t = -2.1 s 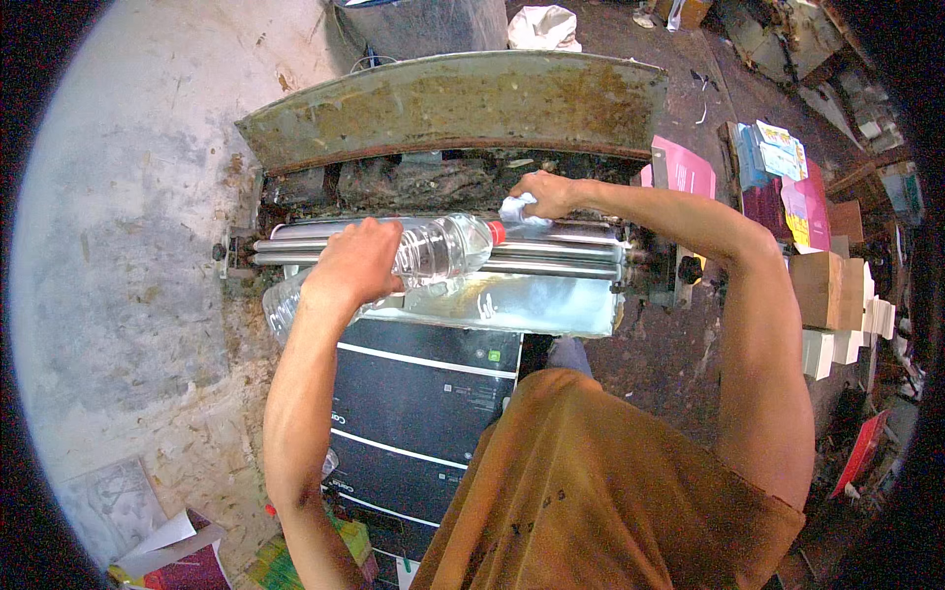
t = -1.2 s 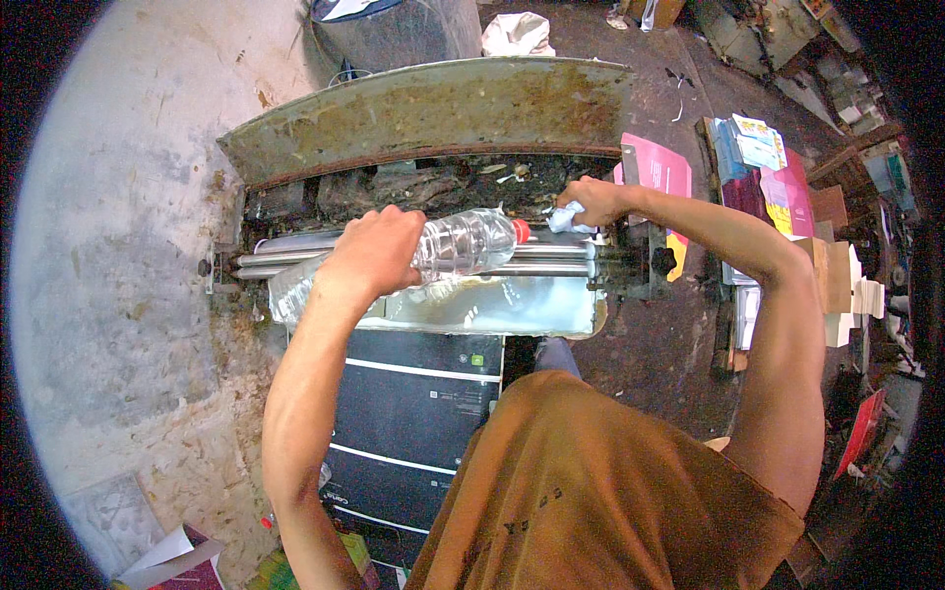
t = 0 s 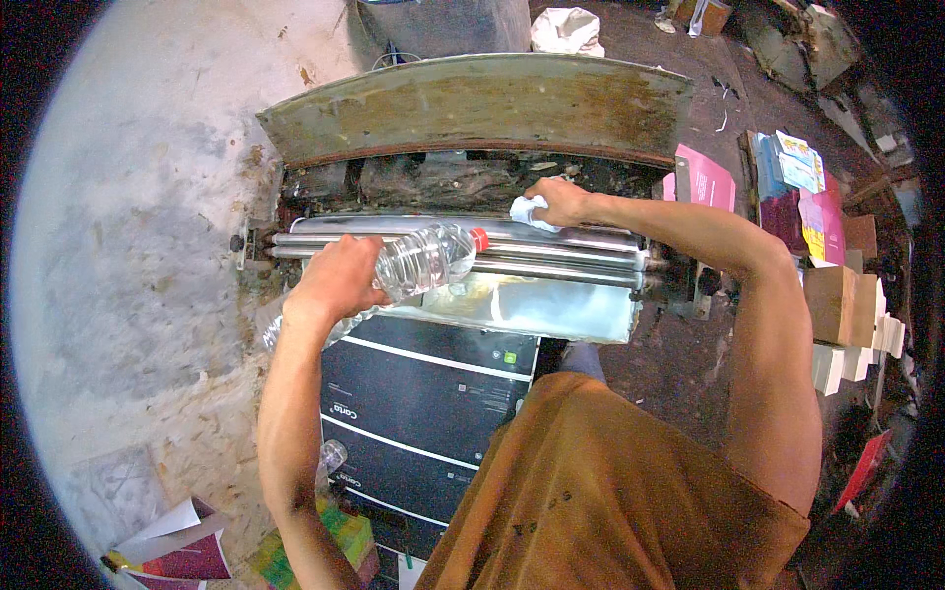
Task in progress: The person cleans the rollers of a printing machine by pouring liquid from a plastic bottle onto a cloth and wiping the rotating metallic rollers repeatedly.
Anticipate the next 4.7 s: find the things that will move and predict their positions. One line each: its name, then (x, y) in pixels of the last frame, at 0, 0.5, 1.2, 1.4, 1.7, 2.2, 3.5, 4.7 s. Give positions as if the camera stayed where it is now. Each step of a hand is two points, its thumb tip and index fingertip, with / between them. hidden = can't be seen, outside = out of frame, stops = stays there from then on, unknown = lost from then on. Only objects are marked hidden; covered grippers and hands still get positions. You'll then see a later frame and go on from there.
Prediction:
large clear plastic bottle with red cap: (375, 280) (378, 282) (386, 271) (379, 284) (382, 278) (431, 265) (337, 282) (345, 453)
white cloth: (530, 211) (508, 212) (514, 216) (544, 220) (512, 217) (607, 223) (457, 216) (376, 217)
left hand: (381, 296)/(371, 257) (387, 298)/(376, 261) (393, 293)/(384, 247) (385, 302)/(376, 258) (391, 300)/(379, 259) (433, 285)/(427, 249) (343, 301)/(330, 263) (365, 457)/(325, 447)
right hand: (533, 218)/(526, 202) (514, 220)/(500, 206) (526, 220)/(504, 214) (551, 224)/(530, 219) (529, 222)/(504, 219) (615, 229)/(595, 221) (470, 218)/(450, 215) (390, 216)/(371, 217)

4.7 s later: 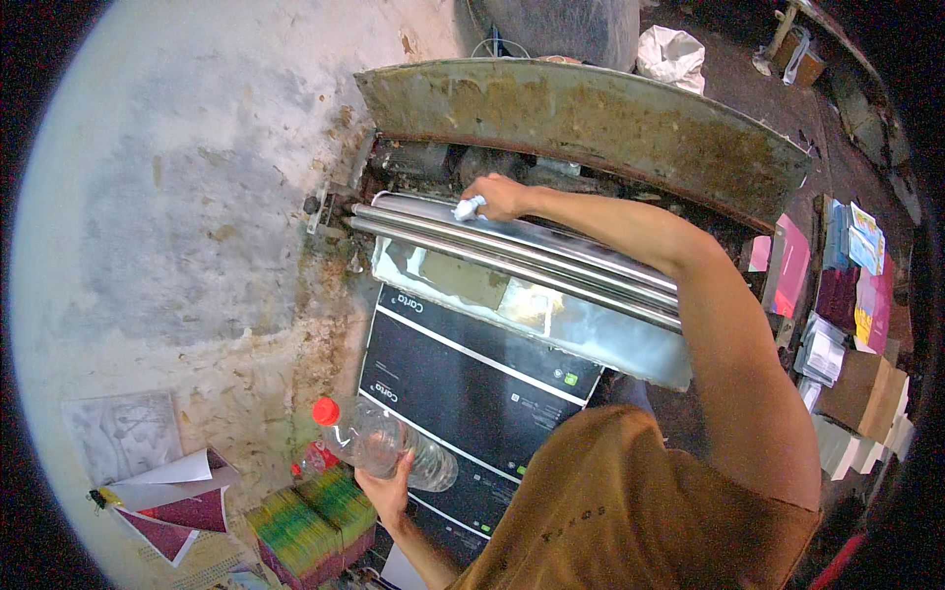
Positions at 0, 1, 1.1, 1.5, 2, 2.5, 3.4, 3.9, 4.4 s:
large clear plastic bottle with red cap: (390, 444) (488, 376) (501, 371) (534, 356) (569, 347) (488, 350) (391, 320) (347, 312) (325, 299)
white cloth: (470, 208) (611, 244) (623, 249) (677, 266) (693, 272) (619, 232) (501, 206) (439, 193) (390, 185)
left hand: (411, 452)/(370, 433) (499, 400)/(475, 364) (510, 392)/(485, 354) (549, 378)/(529, 337) (582, 366)/(566, 329) (507, 367)/(479, 328) (398, 338)/(376, 309) (355, 329)/(333, 305) (337, 311)/(313, 294)
right hand: (485, 211)/(464, 207) (625, 247)/(597, 240) (640, 252)/(613, 245) (687, 272)/(666, 261) (703, 280)/(684, 266) (624, 241)/(616, 218) (504, 210)/(501, 192) (439, 192)/(439, 179) (388, 188)/(394, 174)

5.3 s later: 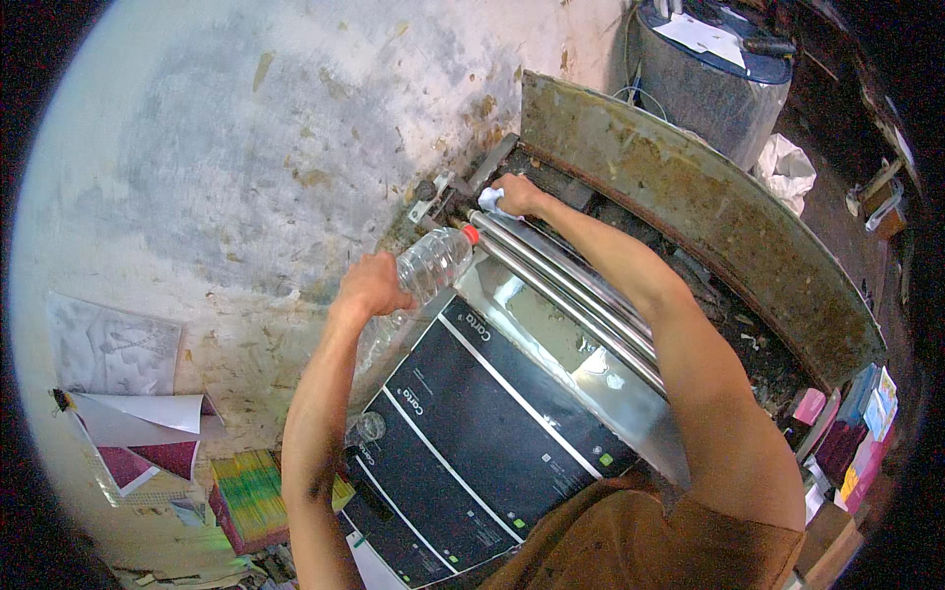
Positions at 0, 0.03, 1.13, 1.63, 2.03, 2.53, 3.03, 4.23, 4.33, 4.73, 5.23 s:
large clear plastic bottle with red cap: (402, 291) (402, 290) (412, 290) (426, 300) (447, 303) (437, 299) (408, 278) (467, 323) (472, 327) (511, 344) (513, 338)
white cloth: (493, 201) (494, 200) (516, 212) (538, 230) (564, 248) (557, 243) (499, 206) (611, 283) (624, 292) (671, 329) (666, 323)
left hand: (410, 308)/(385, 280) (411, 307)/(385, 279) (425, 307)/(401, 277) (442, 313)/(419, 284) (457, 322)/(437, 291) (450, 323)/(431, 285) (420, 295)/(404, 261) (478, 341)/(468, 299) (484, 346)/(474, 306) (516, 364)/(512, 323) (516, 361)/(512, 318)
right hand: (501, 205)/(491, 191) (502, 204)/(491, 190) (528, 218)/(512, 205) (554, 235)/(534, 222) (578, 255)/(557, 242) (571, 249)/(551, 236) (513, 213)/(496, 201) (626, 289)/(603, 275) (639, 300)/(615, 286) (684, 337)/(663, 323) (676, 329)/(657, 314)

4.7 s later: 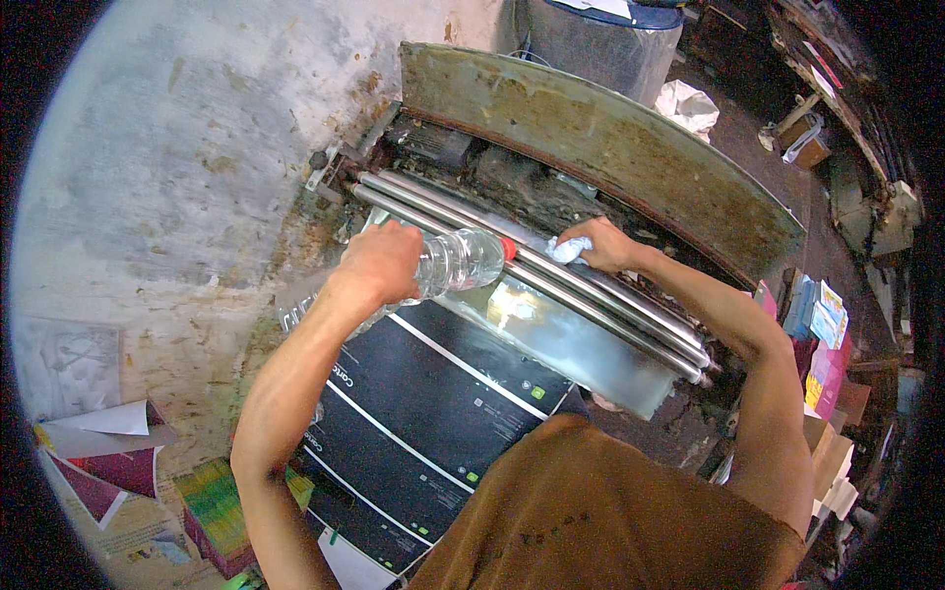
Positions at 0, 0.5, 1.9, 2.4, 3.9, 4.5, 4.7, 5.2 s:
large clear plastic bottle with red cap: (405, 274) (407, 271) (456, 274) (390, 268) (283, 221) (310, 235) (324, 244) (368, 291)
white cloth: (569, 249) (562, 244) (635, 284) (560, 243) (388, 167) (405, 173) (424, 181) (503, 216)
left hand: (412, 292)/(402, 255) (413, 292)/(403, 253) (464, 292)/(456, 254) (396, 283)/(387, 247) (288, 232)/(273, 210) (316, 246)/(299, 222) (333, 253)/(314, 228) (370, 310)/(348, 280)
right hand: (583, 254)/(560, 245) (574, 248)/(552, 237) (650, 287)/(627, 277) (573, 248)/(553, 235) (396, 171)/(388, 163) (416, 177)/(400, 170) (437, 185)/(419, 178) (521, 220)/(497, 211)

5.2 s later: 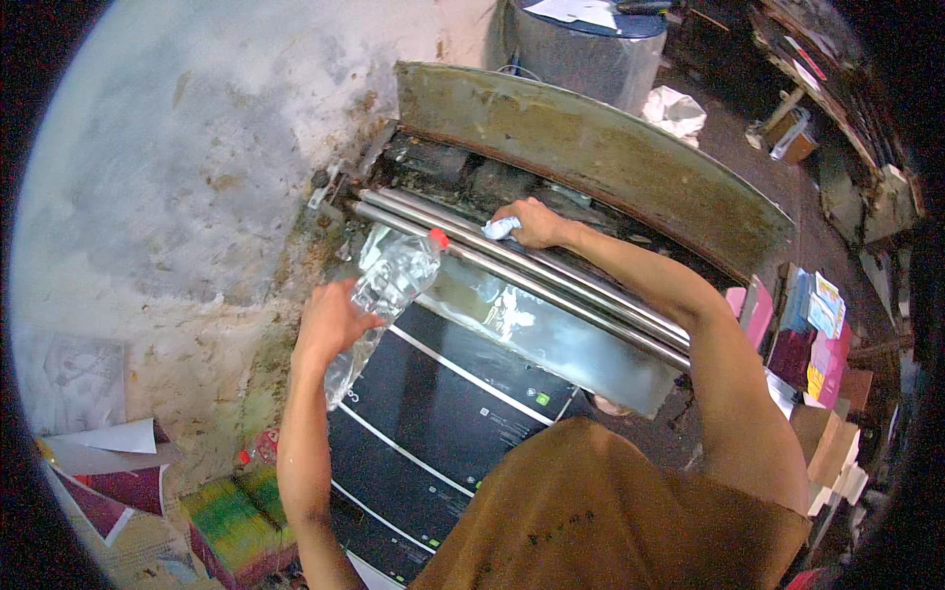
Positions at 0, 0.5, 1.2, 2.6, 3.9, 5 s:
large clear plastic bottle with red cap: (374, 305) (361, 367) (345, 483) (375, 396) (358, 374) (360, 357)
white cloth: (501, 229) (598, 270) (681, 308) (456, 316) (434, 283) (442, 279)
left hand: (376, 324)/(353, 294) (379, 388)/(339, 353) (362, 489)/(326, 468) (391, 408)/(366, 377) (377, 382)/(355, 351) (374, 371)/(352, 343)
right hand: (518, 232)/(495, 224) (613, 275)/(590, 267) (688, 313)/(678, 296) (455, 299)/(449, 293) (430, 282)/(436, 284) (435, 285)/(433, 281)

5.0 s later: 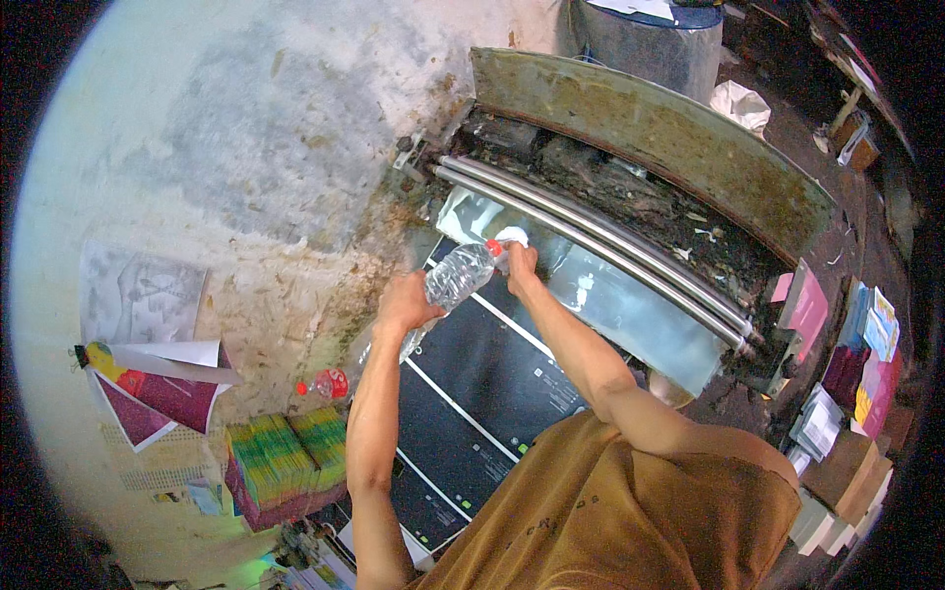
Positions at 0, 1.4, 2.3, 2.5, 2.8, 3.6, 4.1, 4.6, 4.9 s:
large clear plastic bottle with red cap: (428, 298) (419, 291) (410, 326) (394, 383) (404, 451) (394, 368) (391, 392) stops
white cloth: (511, 239) (510, 240) (477, 167) (466, 153) (487, 164) (517, 180) (547, 172) (524, 198) (494, 221)
left hand: (439, 311)/(422, 285) (425, 302)/(414, 276) (437, 330)/(402, 312) (431, 377)/(395, 364) (445, 436)/(407, 429) (431, 340)/(400, 349) (466, 363)/(446, 361) (484, 210)/(474, 208) (477, 228)/(465, 222)
right hand: (504, 243)/(502, 241) (502, 229)/(500, 235) (462, 168)/(465, 164) (452, 162)/(469, 156) (479, 178)/(493, 171) (513, 195)/(521, 157) (522, 189)/(546, 147) (559, 169)/(524, 163) (517, 236)/(492, 192)

